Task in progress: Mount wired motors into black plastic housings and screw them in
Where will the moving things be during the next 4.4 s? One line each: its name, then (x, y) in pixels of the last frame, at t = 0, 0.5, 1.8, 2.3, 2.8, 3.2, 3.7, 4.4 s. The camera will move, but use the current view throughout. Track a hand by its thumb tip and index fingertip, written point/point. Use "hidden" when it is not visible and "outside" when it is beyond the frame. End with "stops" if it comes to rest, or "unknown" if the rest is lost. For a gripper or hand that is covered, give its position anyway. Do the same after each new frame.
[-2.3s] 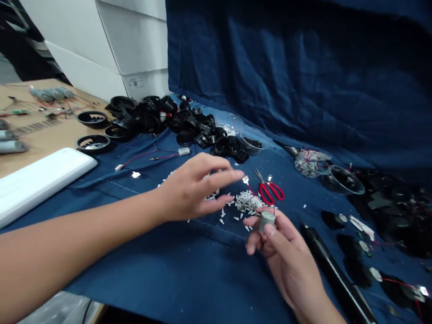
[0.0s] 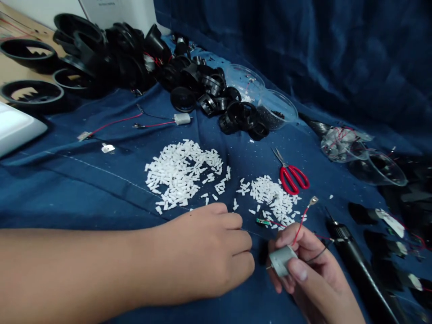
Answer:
small grey wired motor: (283, 260) (282, 254) (261, 270) (261, 274) (263, 274) (272, 276) (279, 258) (276, 282)
left hand: (244, 264)/(237, 266) (244, 255)/(245, 260) (237, 260)/(239, 265) (232, 257)/(234, 266) (240, 256)/(236, 268) (250, 277)/(256, 276) (259, 265)/(261, 261) (263, 306)/(268, 297)
right hand: (291, 259)/(278, 248) (283, 252)/(280, 243) (247, 274)/(255, 264) (246, 278)/(251, 266) (248, 279)/(257, 276) (259, 281)/(264, 275) (268, 264)/(273, 249) (261, 282)/(271, 267)

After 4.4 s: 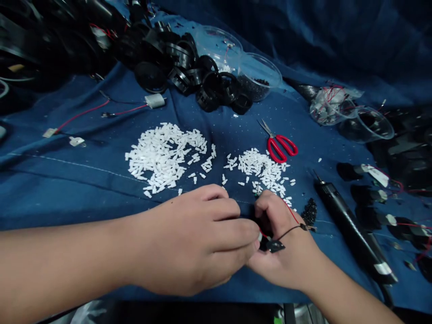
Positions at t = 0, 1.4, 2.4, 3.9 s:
small grey wired motor: (260, 238) hidden (313, 202) (268, 194)
left hand: (244, 257)/(252, 250) (234, 256)/(240, 277) (233, 79)/(231, 67) (240, 158)/(257, 169)
right hand: (249, 240)/(257, 227) (240, 244)/(245, 255) (334, 168)/(303, 181) (270, 214)/(272, 192)

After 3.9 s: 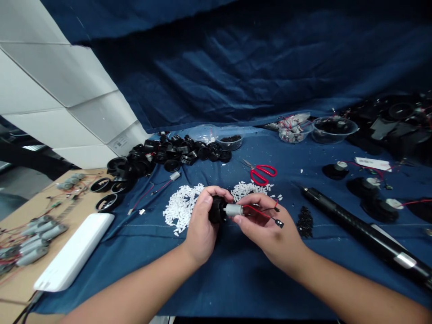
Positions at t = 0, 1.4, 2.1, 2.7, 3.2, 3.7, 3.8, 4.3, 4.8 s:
round black plastic housing: (217, 210) (250, 182) (285, 218) (273, 225) (274, 231) (278, 231) (278, 232) (257, 190) (261, 181)
small white plastic shaft piece: hidden hidden (283, 212) (271, 219) (273, 224) (276, 223) (276, 224) (256, 185) (261, 179)
left hand: (211, 194)/(225, 197) (261, 199)/(292, 114) (305, 250)/(315, 203) (298, 267)/(304, 219) (302, 274)/(312, 232) (305, 268)/(313, 225) (304, 270)/(312, 226) (275, 211)/(284, 180) (266, 186)/(269, 158)
right hand: (236, 220)/(239, 208) (260, 194)/(260, 185) (280, 237)/(262, 197) (255, 233)/(266, 235) (257, 236)/(269, 240) (257, 241)/(269, 238) (258, 239)/(271, 238) (277, 189)/(257, 185) (269, 188)/(260, 176)

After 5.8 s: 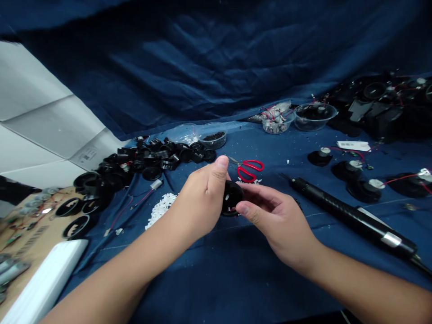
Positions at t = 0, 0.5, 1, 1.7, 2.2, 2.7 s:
small grey wired motor: hidden (239, 167) (263, 216) hidden hidden hidden
round black plastic housing: (231, 198) (255, 176) (276, 229) (285, 258) (287, 254) (287, 254)
black electric screwdriver: (352, 217) (352, 217) (352, 217) (352, 217) (362, 213) outside
small white plastic shaft piece: (227, 196) (255, 176) hidden hidden (287, 253) (287, 253)
left hand: (227, 157)/(228, 191) (250, 200)/(250, 160) (239, 204)/(243, 201) (263, 236)/(263, 229) (321, 202)/(335, 198) (361, 203)/(363, 197)
right hand: (235, 205)/(233, 187) (263, 174)/(252, 167) (278, 221)/(268, 208) (301, 264)/(283, 240) (389, 250)/(344, 232) outside

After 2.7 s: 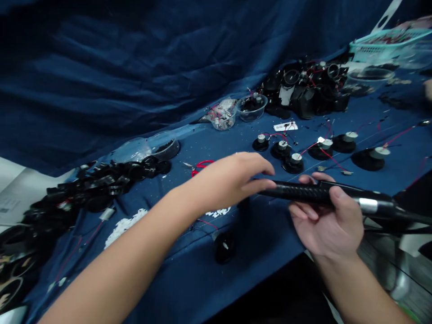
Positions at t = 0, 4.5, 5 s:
left hand: (269, 186)/(272, 179) (227, 248)/(230, 224) (221, 247)/(228, 224)

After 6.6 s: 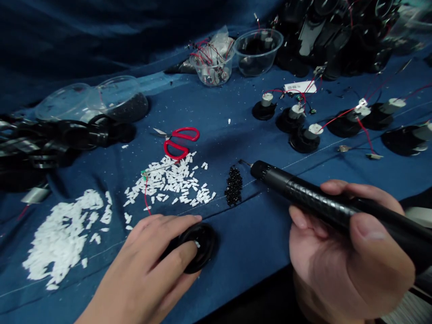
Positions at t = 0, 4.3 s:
black electric screwdriver: (334, 210) (287, 251)
left hand: (189, 256)/(197, 251) (207, 257)/(208, 221)
right hand: (348, 215)/(353, 192) (393, 275)/(329, 250)

